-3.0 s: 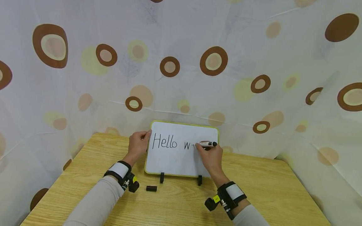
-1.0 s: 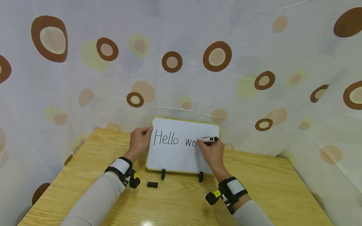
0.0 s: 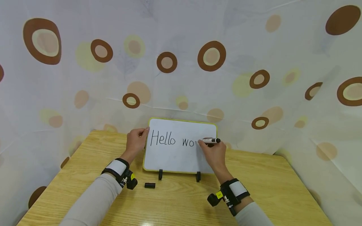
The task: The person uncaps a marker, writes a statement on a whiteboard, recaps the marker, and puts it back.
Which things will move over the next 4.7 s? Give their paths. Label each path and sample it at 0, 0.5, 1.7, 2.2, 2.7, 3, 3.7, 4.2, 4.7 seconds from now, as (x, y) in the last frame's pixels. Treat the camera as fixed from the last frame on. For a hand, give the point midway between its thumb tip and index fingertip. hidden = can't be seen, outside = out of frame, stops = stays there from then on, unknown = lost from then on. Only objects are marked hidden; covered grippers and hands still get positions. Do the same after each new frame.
white marker with black end: (209, 141) (208, 141) (207, 143) (209, 141) (212, 140) (214, 140) (217, 137) stops
right hand: (203, 140) (203, 140) (203, 144) (204, 142) (207, 141) (208, 141) (212, 138) stops

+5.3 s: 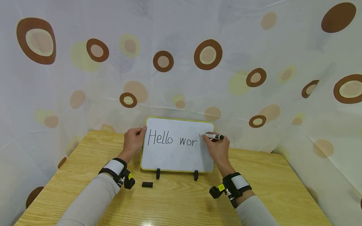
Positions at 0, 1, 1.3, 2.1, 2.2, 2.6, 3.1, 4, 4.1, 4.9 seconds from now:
white marker with black end: (212, 136) (211, 135) (211, 137) (215, 141) (217, 140) (218, 139) (217, 139) (215, 141) (215, 141) (219, 133)
right hand: (207, 134) (206, 133) (206, 137) (210, 142) (212, 141) (212, 140) (212, 139) (209, 142) (210, 142) (214, 135)

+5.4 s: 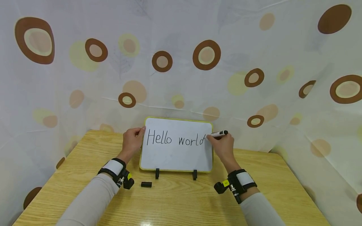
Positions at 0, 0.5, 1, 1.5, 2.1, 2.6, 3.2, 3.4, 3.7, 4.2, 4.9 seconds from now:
white marker with black end: (217, 135) (216, 138) (218, 138) (223, 134) (222, 134) (221, 140) (222, 141) (221, 141) (223, 141) (226, 142) (232, 146)
left hand: (151, 129) (152, 129) (151, 129) (151, 129) (151, 129) (151, 129) (151, 130) (151, 130) (151, 129) (150, 133) (156, 182)
right hand: (212, 136) (212, 140) (214, 141) (217, 134) (216, 133) (216, 141) (217, 142) (216, 142) (218, 142) (220, 143) (225, 145)

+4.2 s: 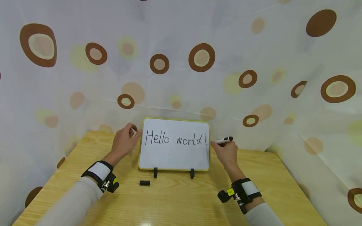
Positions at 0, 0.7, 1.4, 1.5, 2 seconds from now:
black marker cap: (145, 183) (146, 183) (154, 167) (157, 163) hidden
left hand: (148, 133) (154, 180) (162, 167) (165, 163) unknown

